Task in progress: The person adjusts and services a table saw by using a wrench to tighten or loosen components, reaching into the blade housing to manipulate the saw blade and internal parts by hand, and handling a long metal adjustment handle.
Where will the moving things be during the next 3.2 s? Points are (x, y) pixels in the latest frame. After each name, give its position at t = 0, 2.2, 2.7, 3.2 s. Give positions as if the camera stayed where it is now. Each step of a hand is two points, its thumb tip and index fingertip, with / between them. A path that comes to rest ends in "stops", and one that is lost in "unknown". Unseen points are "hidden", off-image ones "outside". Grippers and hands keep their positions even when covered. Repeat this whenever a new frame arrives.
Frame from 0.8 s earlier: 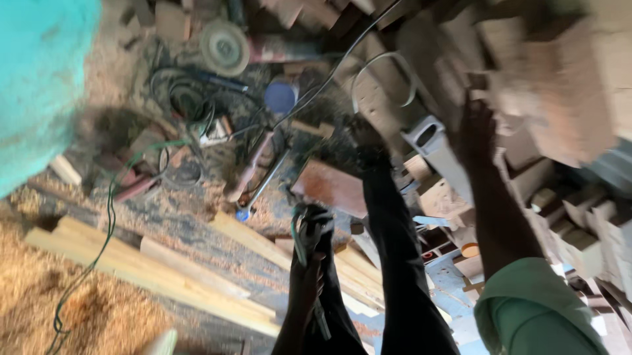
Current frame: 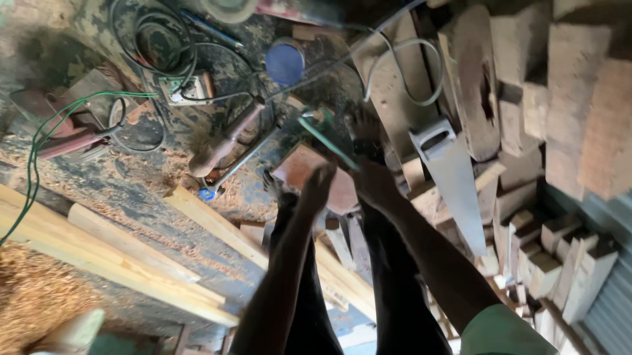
green-handled metal socket wrench: (334, 147) (332, 107) stops
left hand: (331, 169)/(333, 167) (327, 282)/(316, 271) (332, 282)/(318, 271) (318, 281)/(306, 272)

